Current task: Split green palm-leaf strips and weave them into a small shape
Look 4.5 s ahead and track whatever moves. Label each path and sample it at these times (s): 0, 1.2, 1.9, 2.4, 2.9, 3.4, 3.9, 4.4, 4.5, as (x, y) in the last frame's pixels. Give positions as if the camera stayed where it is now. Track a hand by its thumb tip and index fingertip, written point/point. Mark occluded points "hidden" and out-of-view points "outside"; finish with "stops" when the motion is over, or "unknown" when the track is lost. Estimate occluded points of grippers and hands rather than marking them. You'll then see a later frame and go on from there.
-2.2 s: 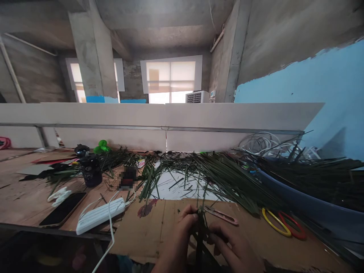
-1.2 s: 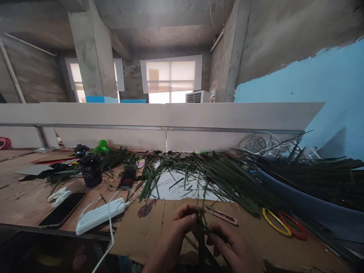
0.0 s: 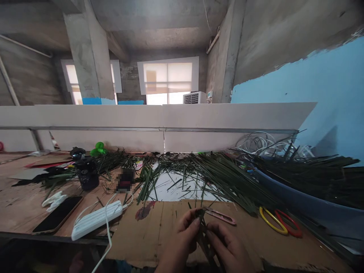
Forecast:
partly woven green palm leaf: (202, 224) (205, 226) stops
left hand: (201, 217)/(203, 213) (204, 222)/(203, 232) (205, 227)/(203, 233) (208, 232)/(204, 233) (209, 223)/(204, 220) (206, 224)/(205, 223) (206, 223)/(204, 228) (206, 228)/(206, 226) (206, 228)/(206, 226)
right hand: (206, 229)/(203, 236) (210, 225)/(203, 224) (211, 224)/(206, 225) (212, 223)/(208, 227) (209, 226)/(205, 232) stops

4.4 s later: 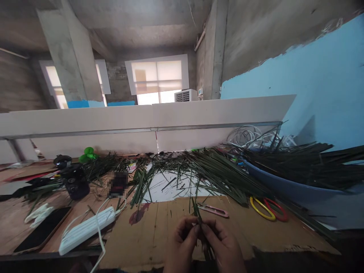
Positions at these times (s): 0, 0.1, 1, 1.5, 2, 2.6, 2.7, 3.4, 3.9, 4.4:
partly woven green palm leaf: (200, 223) (200, 223) (196, 223) (197, 224) (196, 223) (197, 224) (197, 225) (197, 228) (202, 231) (209, 239)
left hand: (198, 226)/(199, 223) (197, 226)/(199, 223) (197, 221)/(194, 225) (196, 223)/(195, 223) (194, 225)/(193, 221) (196, 225)/(194, 228) (196, 226)/(195, 229) (197, 231)/(196, 233) (199, 229)/(200, 231) (207, 237)/(206, 238)
right hand: (201, 224)/(198, 227) (201, 224)/(198, 227) (198, 227)/(194, 227) (199, 225)/(197, 228) (198, 226)/(196, 229) (199, 225)/(198, 222) (199, 226)/(197, 222) (202, 229)/(200, 226) (205, 225)/(205, 227) (214, 227)/(215, 229)

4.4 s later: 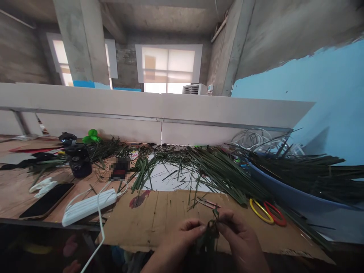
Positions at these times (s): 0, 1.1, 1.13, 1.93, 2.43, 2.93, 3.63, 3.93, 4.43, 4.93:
partly woven green palm leaf: (210, 231) (207, 194) (207, 194) (217, 209) (202, 204) (211, 207) (206, 207) (205, 207) (204, 205) (207, 206)
left hand: (209, 229)/(207, 230) (203, 189)/(204, 197) (204, 189)/(205, 198) (219, 210)/(221, 204) (198, 192)/(201, 203) (211, 209)/(209, 196) (211, 209)/(204, 205) (208, 208)/(202, 201) (203, 206)/(204, 202) (200, 209)/(203, 204)
right hand: (216, 221)/(216, 222) (265, 224)/(261, 227) (258, 221)/(256, 225) (223, 216)/(221, 218) (233, 205)/(229, 207) (220, 212)/(215, 213) (213, 214)/(208, 214) (212, 215)/(208, 215) (213, 213)/(210, 214) (212, 213)/(208, 212)

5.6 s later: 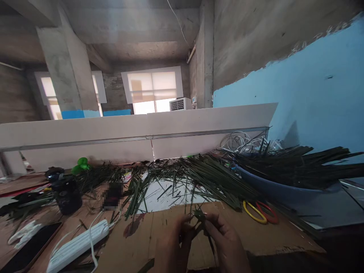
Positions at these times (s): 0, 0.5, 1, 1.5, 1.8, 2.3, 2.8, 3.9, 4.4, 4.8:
partly woven green palm leaf: (200, 219) (202, 220) (203, 220) (203, 221) (204, 223) (199, 222) (198, 223) (195, 228) stops
left hand: (193, 227)/(191, 219) (193, 228)/(194, 222) (195, 223)/(200, 216) (198, 225)/(202, 226) (196, 231)/(196, 239) (201, 222)/(199, 227) (198, 223)/(198, 226) (197, 225)/(193, 232) (198, 230)/(196, 231) (200, 232)/(199, 231)
right hand: (204, 220)/(203, 218) (206, 220)/(205, 217) (207, 220)/(205, 218) (207, 220)/(206, 219) (209, 220)/(207, 218) (201, 225)/(200, 225) (200, 225)/(198, 229) (199, 229)/(199, 237) stops

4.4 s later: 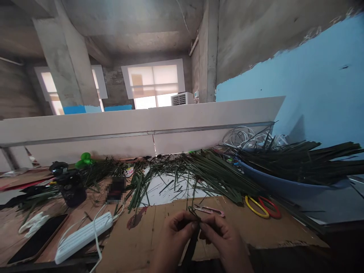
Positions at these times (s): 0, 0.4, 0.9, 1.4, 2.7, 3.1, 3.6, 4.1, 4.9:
partly woven green palm leaf: (197, 223) (197, 223) (196, 221) (197, 223) (200, 229) (198, 229) (198, 229) (198, 230) (195, 231)
left hand: (200, 224)/(198, 225) (202, 226)/(201, 225) (200, 220)/(198, 226) (200, 225)/(195, 229) (198, 237)/(199, 241) (195, 232)/(200, 238) (193, 229)/(195, 235) stops
right hand: (200, 222)/(200, 230) (202, 221)/(200, 229) (201, 222)/(199, 228) (201, 222)/(200, 232) (202, 225)/(203, 229) (202, 230)/(200, 233) (201, 229)/(198, 232) stops

